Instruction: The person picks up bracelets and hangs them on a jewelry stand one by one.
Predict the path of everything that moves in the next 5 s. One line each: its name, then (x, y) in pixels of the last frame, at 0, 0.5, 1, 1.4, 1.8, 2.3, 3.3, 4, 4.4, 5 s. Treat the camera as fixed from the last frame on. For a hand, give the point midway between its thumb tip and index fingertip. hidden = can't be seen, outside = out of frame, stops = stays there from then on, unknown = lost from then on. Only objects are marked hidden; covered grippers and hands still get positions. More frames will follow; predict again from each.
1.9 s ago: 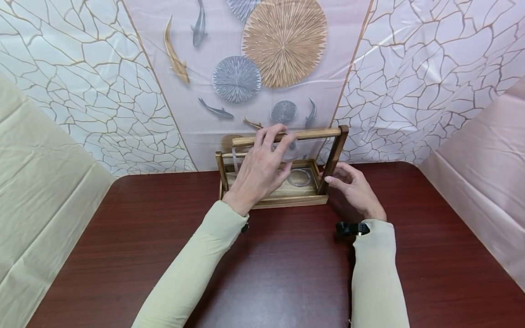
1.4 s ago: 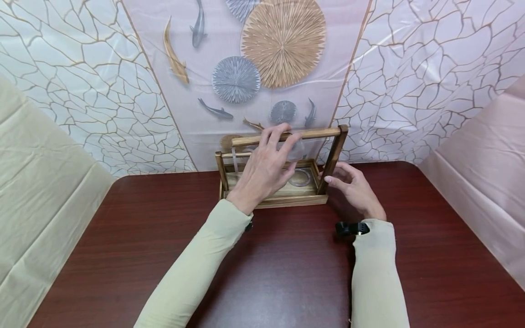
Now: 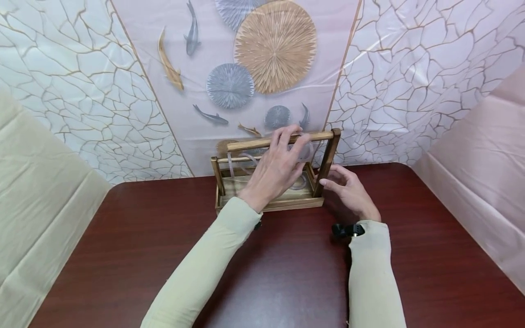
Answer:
left hand: (312, 150) (315, 150) (317, 151) (313, 153) (302, 155) (296, 168) (297, 183) (300, 182) (301, 184) (306, 184)

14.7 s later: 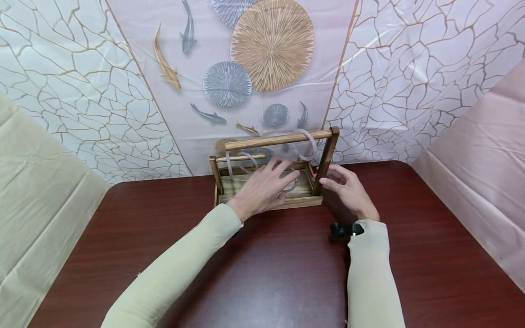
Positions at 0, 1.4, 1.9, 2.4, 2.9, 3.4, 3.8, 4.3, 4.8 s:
translucent grayish bangle: (285, 180) (276, 182) (273, 182) (269, 182) (264, 182) (256, 180) (248, 177) (241, 174) (235, 170)
left hand: (296, 182) (286, 184) (281, 184) (279, 184) (273, 184) (266, 182) (260, 178) (254, 174) (249, 172)

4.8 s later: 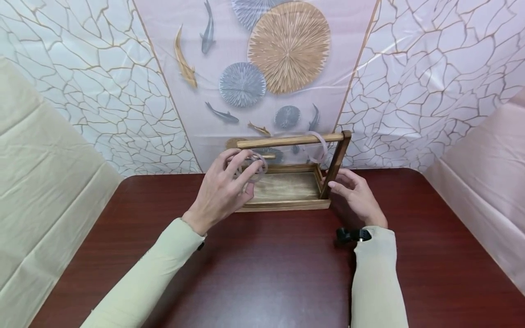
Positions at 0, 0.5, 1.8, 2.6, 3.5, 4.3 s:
translucent grayish bangle: (246, 169) (243, 162) (250, 154) (260, 152) (271, 151) (278, 150)
left hand: (260, 171) (255, 166) (265, 154) (275, 154) (285, 155) (290, 155)

